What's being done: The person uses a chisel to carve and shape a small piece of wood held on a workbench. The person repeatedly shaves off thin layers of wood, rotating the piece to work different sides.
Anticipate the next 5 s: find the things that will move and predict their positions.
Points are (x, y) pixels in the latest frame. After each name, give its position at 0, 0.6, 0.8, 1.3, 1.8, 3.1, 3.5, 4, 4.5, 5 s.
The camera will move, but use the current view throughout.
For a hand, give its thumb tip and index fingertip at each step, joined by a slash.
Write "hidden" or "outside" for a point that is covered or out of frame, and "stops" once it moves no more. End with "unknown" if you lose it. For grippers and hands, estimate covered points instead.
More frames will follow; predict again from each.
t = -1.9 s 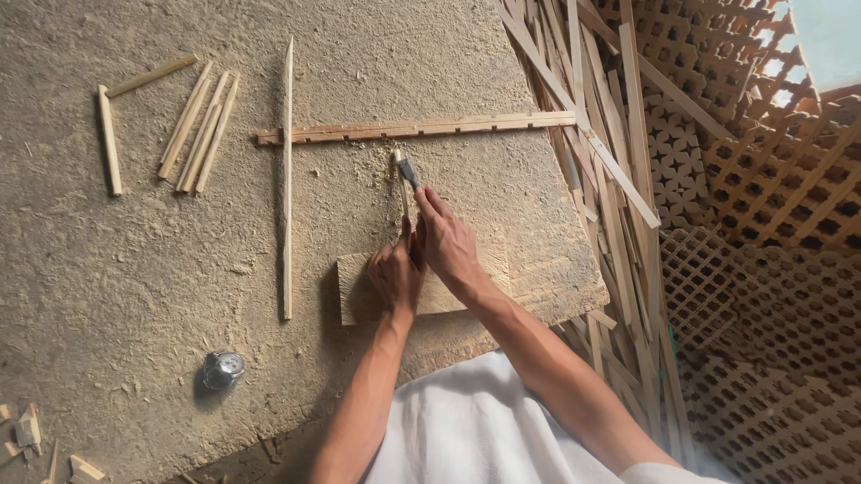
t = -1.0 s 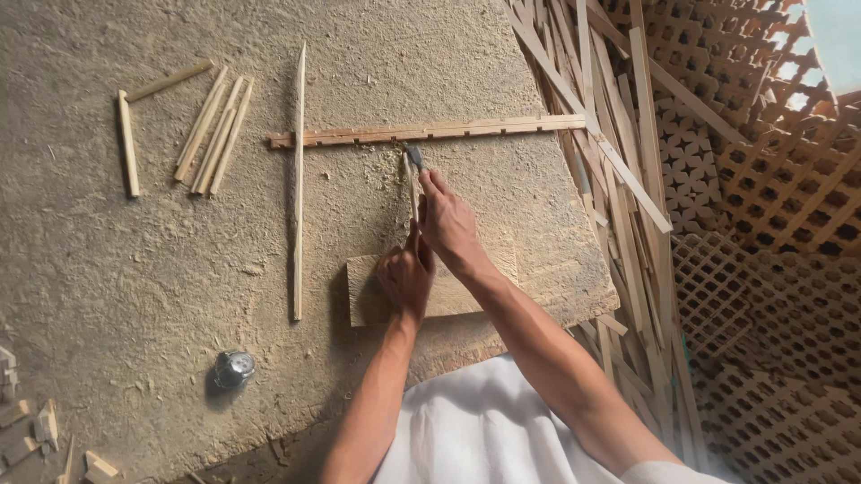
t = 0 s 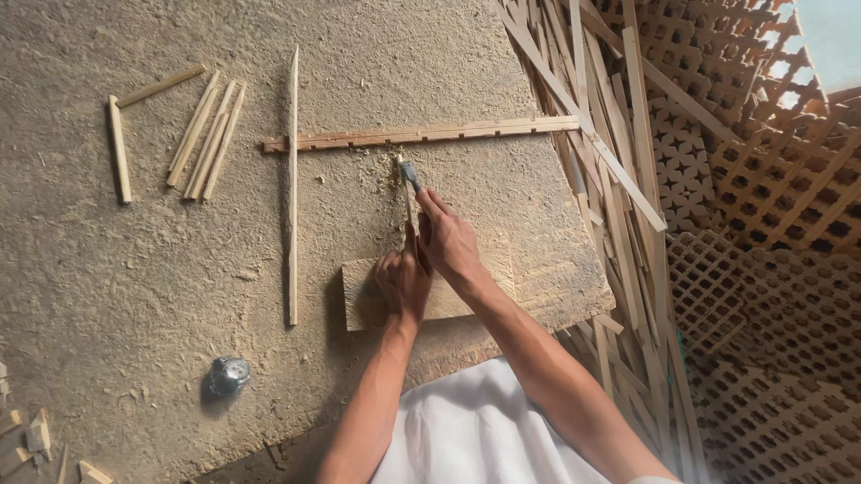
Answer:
left hand: (421, 243)/(409, 223) (429, 246)/(411, 224) (435, 249)/(421, 242) (418, 243)/(405, 223) (421, 241)/(407, 225) (423, 242)/(407, 223) (422, 244)/(411, 231) (431, 252)/(424, 253) (413, 253)/(416, 254) (422, 243)/(412, 225)

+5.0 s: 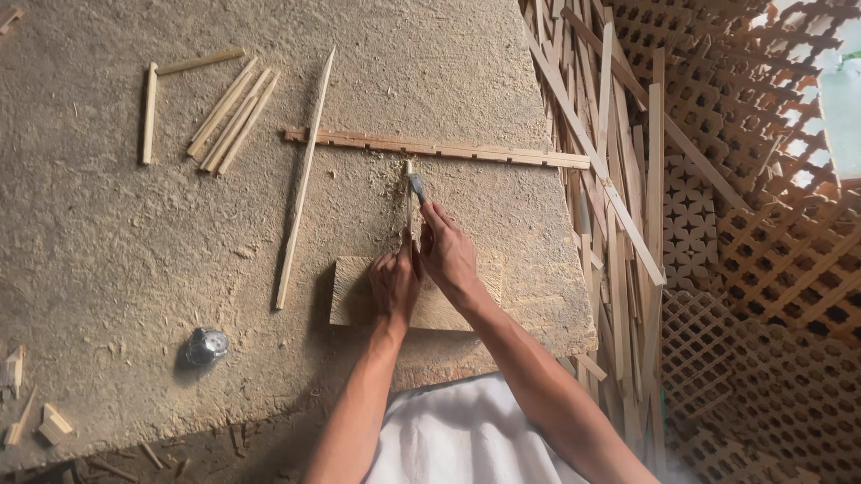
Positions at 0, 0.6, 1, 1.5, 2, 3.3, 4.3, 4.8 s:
red-handled chisel: (426, 207) (426, 201) (422, 203) (419, 204) (424, 193) (428, 245) (429, 244) (425, 233)
left hand: (418, 251)/(411, 232) (419, 251)/(411, 230) (414, 248)/(409, 236) (411, 249)/(405, 233) (416, 256)/(411, 266) (419, 255)/(420, 248) stops
right hand: (425, 230)/(418, 203) (424, 238)/(422, 194) (417, 223)/(414, 199) (415, 235)/(413, 204) (417, 213)/(414, 189) (425, 274)/(424, 246) (428, 274)/(426, 249) (425, 263)/(420, 235)

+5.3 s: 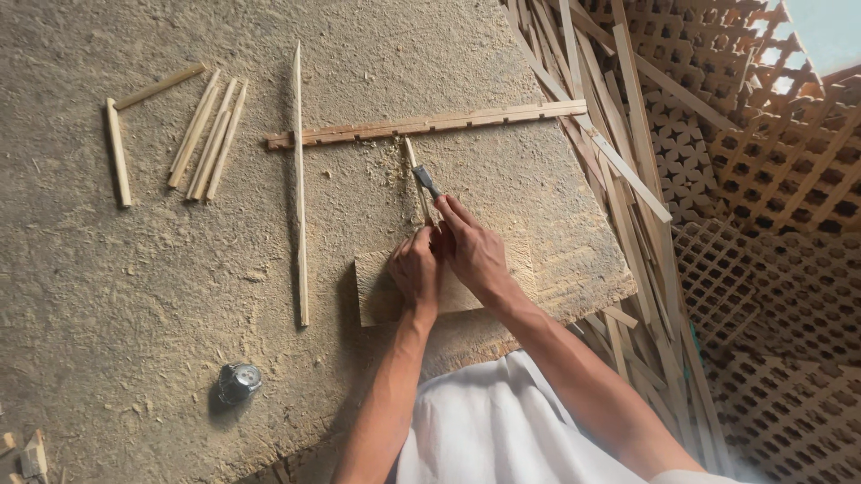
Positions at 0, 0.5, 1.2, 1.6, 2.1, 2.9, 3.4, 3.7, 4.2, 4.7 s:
red-handled chisel: (437, 196) (478, 236) (460, 242) (468, 249) (466, 246) (459, 235) (464, 254) (464, 243) (461, 239) (453, 221)
short thin wooden stick: (420, 186) (425, 188) (434, 214) stops
left hand: (440, 236)/(437, 231) (443, 235)/(435, 237) (448, 259)/(432, 238) (438, 242)/(446, 237) (442, 241)/(444, 234) (444, 239)/(448, 235) (438, 241)/(451, 243) (438, 240)/(448, 237) (439, 238)/(450, 236) (439, 237)/(453, 243)
right hand: (441, 230)/(433, 202) (484, 261)/(486, 236) (465, 268)/(463, 241) (475, 276)/(468, 249) (476, 276)/(469, 252) (464, 266)/(461, 238) (469, 279)/(461, 254) (469, 270)/(463, 244) (468, 262)/(462, 238) (455, 248)/(449, 220)

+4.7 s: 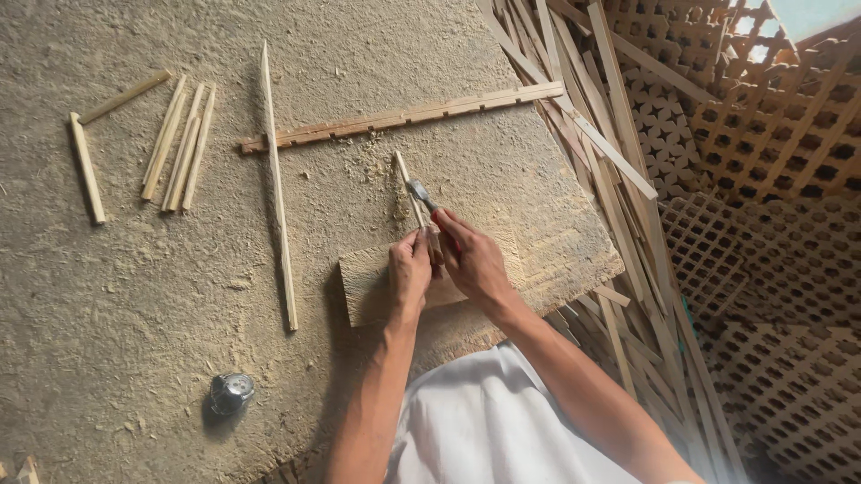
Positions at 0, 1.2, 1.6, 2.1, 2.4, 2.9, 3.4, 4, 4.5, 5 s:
red-handled chisel: (436, 212) (441, 230) (439, 224) (432, 201) (436, 228) (431, 222) (422, 190) (439, 233) stops
left hand: (424, 230)/(439, 235) (415, 231)/(431, 230) stops
right hand: (440, 240)/(432, 212) (449, 258)/(442, 232) (444, 251)/(435, 223) (433, 228)/(428, 201) (443, 255)/(437, 228) (438, 252)/(429, 226) (424, 218)/(417, 192) (451, 263)/(438, 238) (447, 263)/(437, 238) (442, 254)/(433, 228)

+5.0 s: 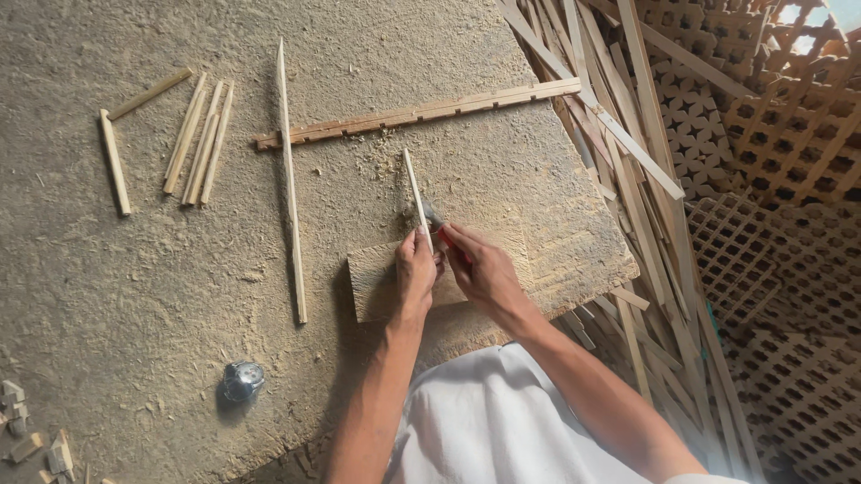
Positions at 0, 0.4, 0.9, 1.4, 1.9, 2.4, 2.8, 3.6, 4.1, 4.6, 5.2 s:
red-handled chisel: (443, 231) (458, 227) (442, 223) (442, 227) (439, 218) (430, 199) (443, 229) (451, 211) (451, 202) (456, 204) (462, 215)
left hand: (419, 230)/(437, 228) (423, 231)/(440, 230) (419, 231)/(438, 232) (422, 232)/(441, 235) (423, 232)/(442, 236) (426, 232)/(445, 239) (428, 229)/(443, 231) (436, 225)/(449, 226) stops
right hand: (447, 255)/(439, 229) (466, 254)/(460, 226) (449, 251)/(443, 226) (448, 257)/(440, 229) (444, 244)/(435, 220) (434, 227)/(426, 200) (454, 260)/(441, 232) (459, 243)/(447, 213) (458, 234)/(447, 206) (465, 233)/(451, 207) (472, 241)/(458, 217)

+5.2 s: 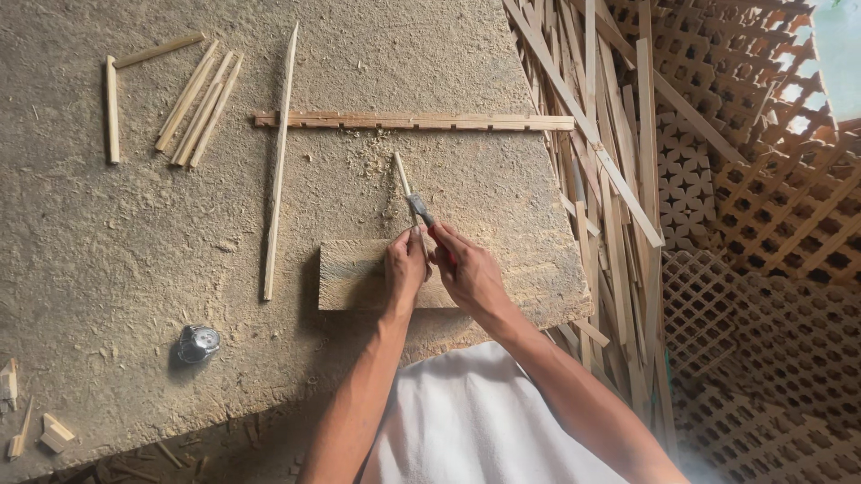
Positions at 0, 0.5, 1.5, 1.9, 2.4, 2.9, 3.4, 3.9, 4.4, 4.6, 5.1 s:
red-handled chisel: (433, 226) (431, 227) (430, 216) (430, 216) (428, 209) (435, 227) stops
left hand: (416, 230)/(427, 229) (416, 229)/(428, 227) (418, 227)/(432, 229) (419, 228)/(434, 239) stops
right hand: (438, 252)/(429, 227) (437, 253)/(431, 228) (434, 247)/(428, 220) (436, 243)/(427, 216) (431, 238)/(424, 208) (441, 253)/(429, 229) (440, 257)/(429, 232) (443, 254)/(431, 230) (450, 260)/(441, 234) (443, 253)/(435, 229) (442, 254)/(433, 231)

